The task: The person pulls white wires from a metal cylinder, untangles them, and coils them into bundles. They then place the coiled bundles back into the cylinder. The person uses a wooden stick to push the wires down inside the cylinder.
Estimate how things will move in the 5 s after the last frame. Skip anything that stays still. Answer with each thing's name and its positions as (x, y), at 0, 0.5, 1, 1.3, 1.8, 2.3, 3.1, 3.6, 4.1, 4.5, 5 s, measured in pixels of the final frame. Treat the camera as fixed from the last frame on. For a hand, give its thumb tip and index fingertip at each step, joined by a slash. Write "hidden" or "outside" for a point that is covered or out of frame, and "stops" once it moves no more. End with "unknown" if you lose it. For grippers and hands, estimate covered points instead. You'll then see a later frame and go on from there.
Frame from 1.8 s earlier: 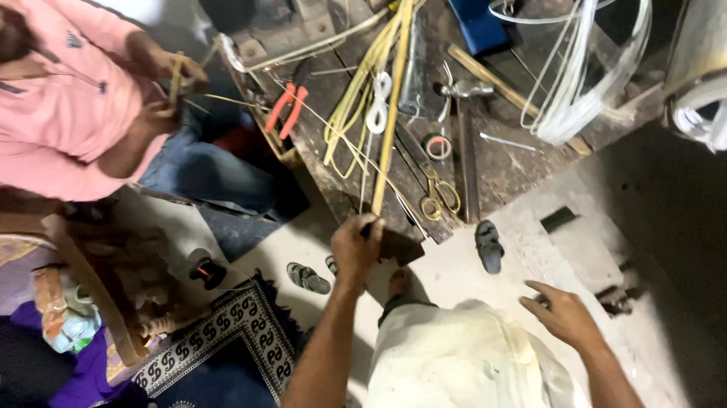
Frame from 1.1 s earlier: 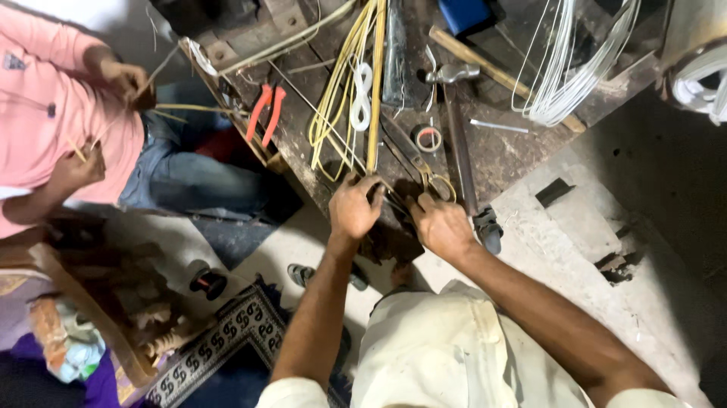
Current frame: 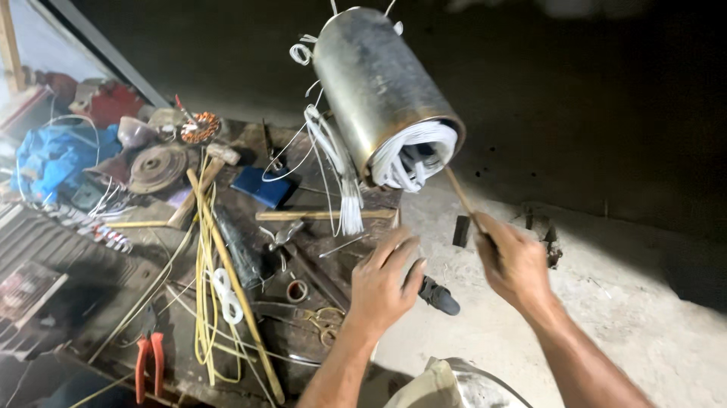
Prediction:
thin bamboo strip: (463, 198) (460, 178) (453, 170) (448, 164) (429, 156) hidden hidden hidden hidden hidden hidden
left hand: (420, 263)/(413, 241) (436, 210)/(422, 167) (426, 204)/(433, 172) (425, 202)/(432, 169) (425, 172)/(421, 160) (419, 91)/(407, 78) (427, 68)/(422, 71) (431, 69)/(429, 70) (436, 77)/(430, 74) (438, 81)/(435, 79) (438, 86)/(435, 85)
right hand: (480, 238)/(479, 218) (483, 220)/(476, 199) (473, 200)/(464, 183) (469, 191)/(459, 177) (448, 182)/(435, 154) (441, 167)/(437, 157) (431, 165)/(424, 152) (431, 163)/(429, 156) (433, 170)/(436, 176) (428, 164)/(430, 166) (439, 178)/(427, 158)

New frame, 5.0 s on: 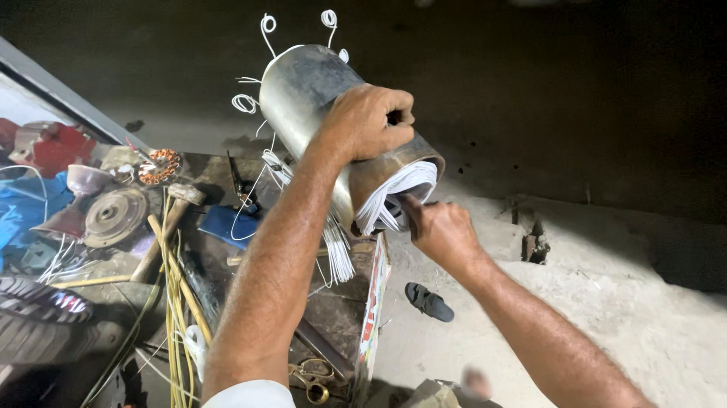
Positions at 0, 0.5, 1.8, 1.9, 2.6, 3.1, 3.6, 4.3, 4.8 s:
flat wooden stick: (235, 261) (235, 261) (235, 261) (235, 261) (235, 261) (235, 261) (279, 254) (199, 333) outside
claw hammer with dark handle: (312, 337) (312, 337) (312, 337) (312, 337) (312, 337) (241, 340) (293, 341) (323, 367) outside
left hand: (405, 129)/(401, 128) (408, 129)/(409, 125) outside outside outside (280, 331)/(279, 322) (303, 245)/(306, 241) (217, 310)/(226, 295) (447, 386)/(472, 368)
right hand: (419, 218)/(405, 197) (423, 220)/(411, 197) (474, 363)/(475, 359) (433, 329)/(436, 324) (326, 325)/(326, 297) (331, 342)/(328, 305) (375, 349)/(369, 317) (389, 361)/(379, 329) outside/(520, 397)

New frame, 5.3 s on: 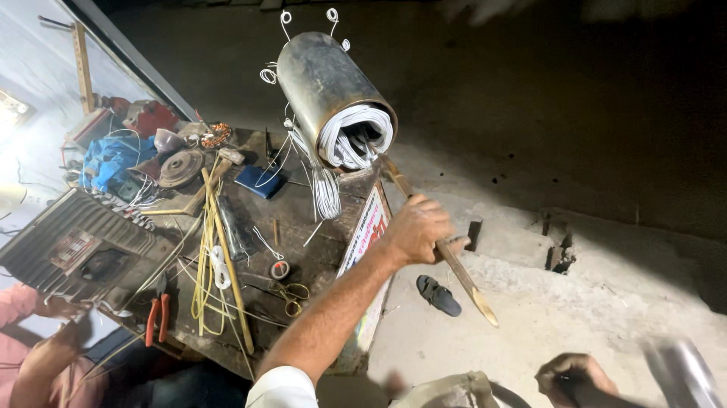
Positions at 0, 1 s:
claw hammer with dark handle: (670, 383) (512, 358)
left hand: (463, 244)/(438, 241) (444, 229)/(430, 231)
right hand: (545, 361)/(550, 356) (488, 341)/(493, 332)

